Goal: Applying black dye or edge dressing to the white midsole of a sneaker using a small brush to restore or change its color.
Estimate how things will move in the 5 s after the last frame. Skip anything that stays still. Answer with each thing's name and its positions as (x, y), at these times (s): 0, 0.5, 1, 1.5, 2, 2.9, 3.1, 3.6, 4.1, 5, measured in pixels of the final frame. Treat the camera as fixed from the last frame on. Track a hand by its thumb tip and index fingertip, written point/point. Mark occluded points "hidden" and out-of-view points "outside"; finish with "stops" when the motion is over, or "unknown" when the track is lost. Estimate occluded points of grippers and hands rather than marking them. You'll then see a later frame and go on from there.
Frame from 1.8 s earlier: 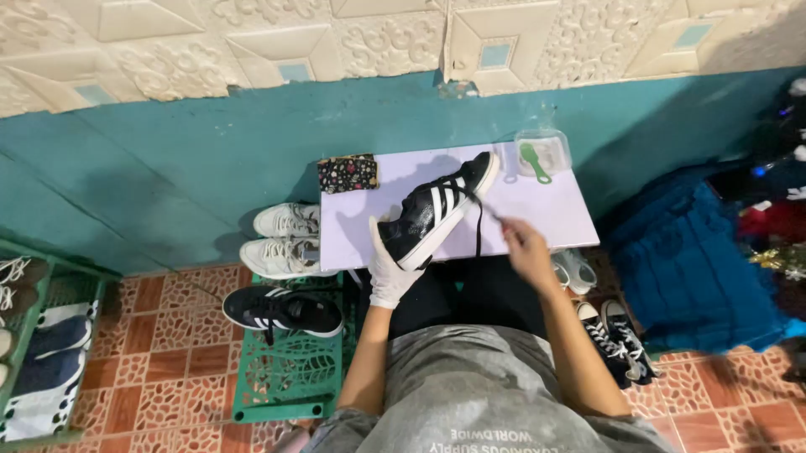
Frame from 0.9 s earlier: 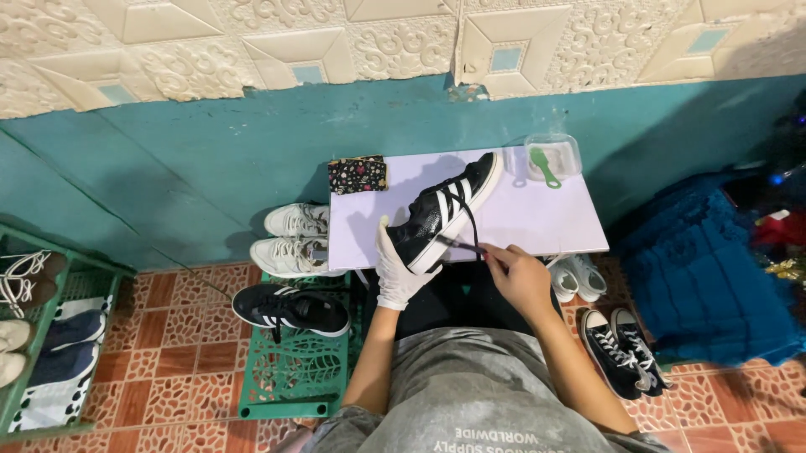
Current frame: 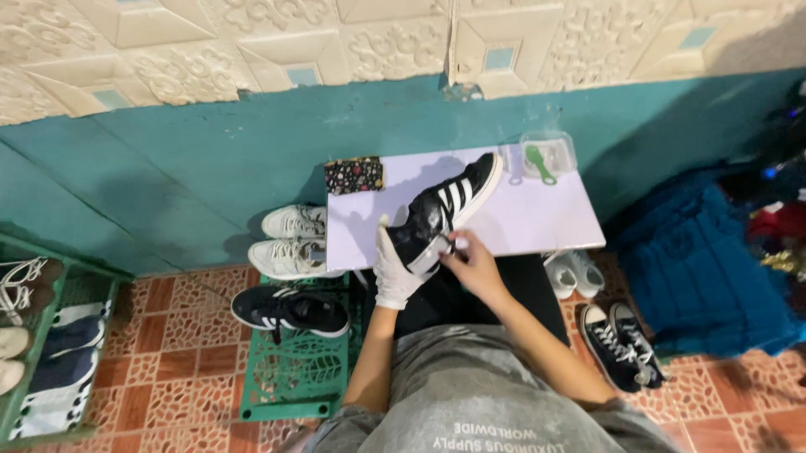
small black brush: (453, 247) (457, 243) (379, 366) (455, 255) (460, 258) (481, 230) (481, 232) (485, 229) (485, 229) (503, 222)
left hand: (440, 267)/(381, 218) (440, 265)/(384, 214) (437, 264)/(381, 221) (438, 264)/(379, 219) (432, 269)/(381, 216) (428, 266)/(382, 210) (424, 263)/(379, 206) (425, 261)/(377, 206) (422, 262)/(379, 205) (420, 265)/(380, 207)
right hand: (440, 259)/(448, 240) (452, 256)/(455, 255) (401, 368)/(372, 338) (473, 268)/(462, 251) (477, 265)/(470, 255) (497, 247)/(491, 232) (498, 249)/(489, 233) (502, 247)/(493, 230) (500, 247)/(492, 229) (518, 240)/(510, 221)

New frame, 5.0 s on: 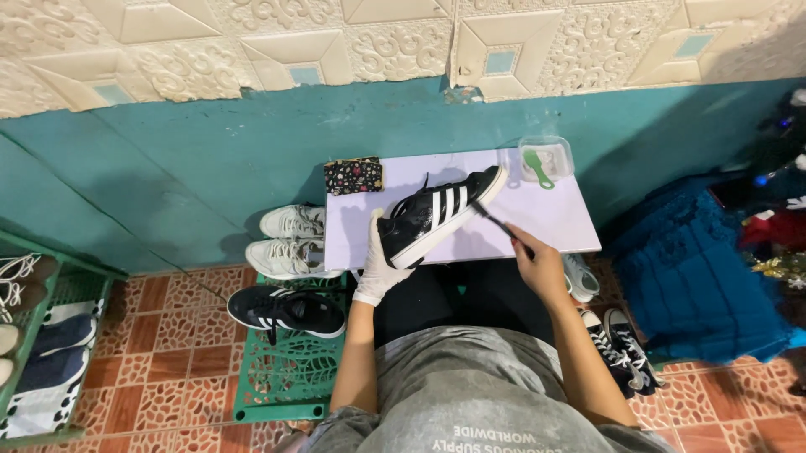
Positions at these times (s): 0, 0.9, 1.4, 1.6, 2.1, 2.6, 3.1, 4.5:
small black brush: (500, 224) (476, 241) (475, 240) (482, 227) (478, 229) (465, 244) (439, 260) (507, 240)
left hand: (417, 266)/(379, 207) (425, 266)/(374, 208) (423, 264)/(373, 209) (423, 264)/(369, 208) (424, 265)/(370, 209) (425, 265)/(373, 210) (424, 267)/(373, 210) (394, 265)/(396, 214)
right hand: (515, 242)/(507, 223) (490, 251)/(481, 235) (494, 256)/(482, 238) (503, 251)/(493, 231) (498, 251)/(488, 231) (486, 263)/(474, 245) (462, 278)/(454, 267) (524, 248)/(520, 240)

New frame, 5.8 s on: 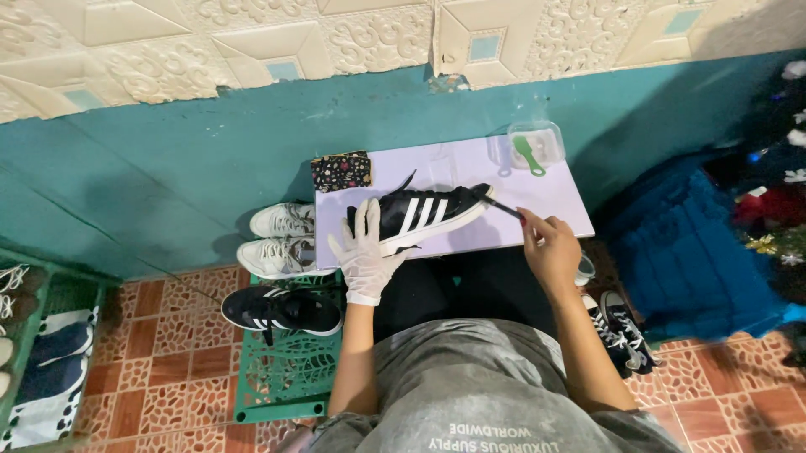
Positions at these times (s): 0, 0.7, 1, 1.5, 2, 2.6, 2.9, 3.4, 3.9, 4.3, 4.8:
small black brush: (508, 210) (492, 223) (496, 223) (493, 227) (464, 243) (481, 235) (474, 238) (475, 239) (446, 249) (439, 251) (517, 220)
left hand: (410, 256)/(378, 201) (409, 253)/(374, 199) (404, 255)/(373, 199) (401, 257)/(373, 199) (401, 257)/(373, 199) (403, 255)/(373, 200) (404, 255)/(373, 200) (402, 255)/(373, 200) (403, 254)/(374, 199) (406, 254)/(374, 199) (394, 262)/(384, 202)
right hand: (525, 223)/(519, 211) (504, 236)/(499, 221) (508, 238)/(503, 221) (504, 238)/(498, 226) (482, 257)/(477, 267) (486, 256)/(478, 272) (477, 260)/(473, 279) (478, 262)/(472, 279) (456, 269)/(455, 286) (454, 268)/(451, 270) (529, 229)/(529, 241)

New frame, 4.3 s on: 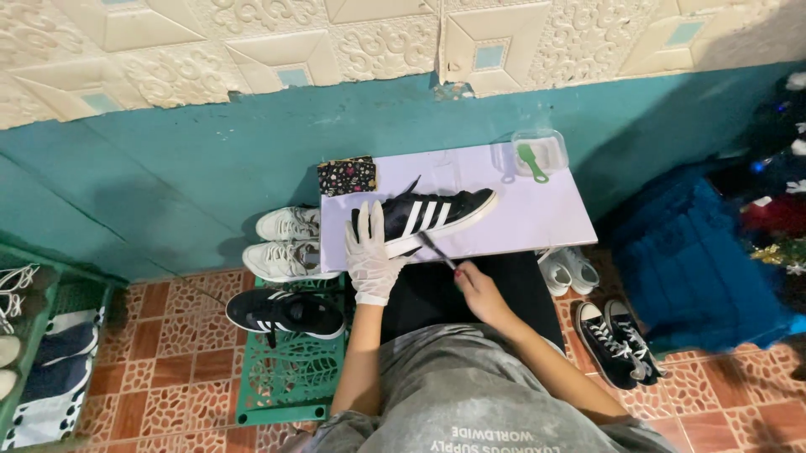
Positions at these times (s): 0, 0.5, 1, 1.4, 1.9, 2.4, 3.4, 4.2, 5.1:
small black brush: (442, 255) (520, 225) (526, 236) (525, 229) (528, 231) (531, 229) (531, 230) (524, 235) (530, 228)
right hand: (456, 272)/(453, 274) (532, 234)/(532, 247) (538, 244)/(537, 253) (535, 239)/(535, 249) (537, 240)/(536, 251) (542, 239)/(539, 249) (542, 240)/(540, 248) (535, 247)/(534, 254) (541, 239)/(538, 250)

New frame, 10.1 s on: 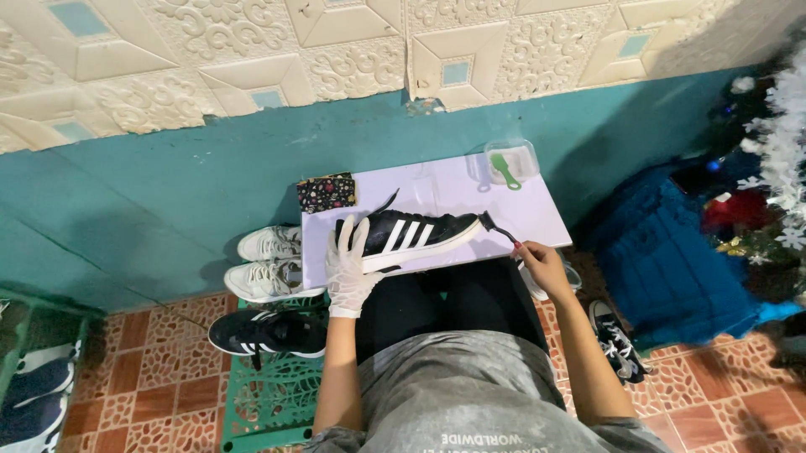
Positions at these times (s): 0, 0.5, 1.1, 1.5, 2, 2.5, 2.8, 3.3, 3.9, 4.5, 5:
black sneaker with white stripes: (405, 237) (405, 236) (417, 196) (424, 216) (421, 228) (422, 229) (423, 227) (425, 227) (419, 227) (421, 228) (424, 224)
small black brush: (506, 234) (533, 168) (546, 135) (544, 168) (482, 252) (479, 267) (482, 256) (478, 262) (476, 264) (491, 252) (502, 237)
left hand: (384, 274)/(368, 221) (449, 256)/(454, 204) (431, 198)/(412, 149) (442, 233)/(423, 193) (454, 250)/(444, 214) (461, 257)/(442, 214) (464, 258)/(446, 219) (462, 256)/(449, 228) (458, 252)/(436, 216) (457, 254)/(446, 219) (467, 252)/(450, 218)
right hand: (515, 244)/(512, 252) (542, 178)/(539, 169) (559, 157)/(556, 141) (555, 188)/(557, 176) (496, 262)/(502, 264) (499, 282)/(511, 275) (502, 272)/(512, 271) (494, 273)/(506, 274) (492, 280)/(500, 279) (506, 267)/(512, 265) (516, 248)/(519, 257)

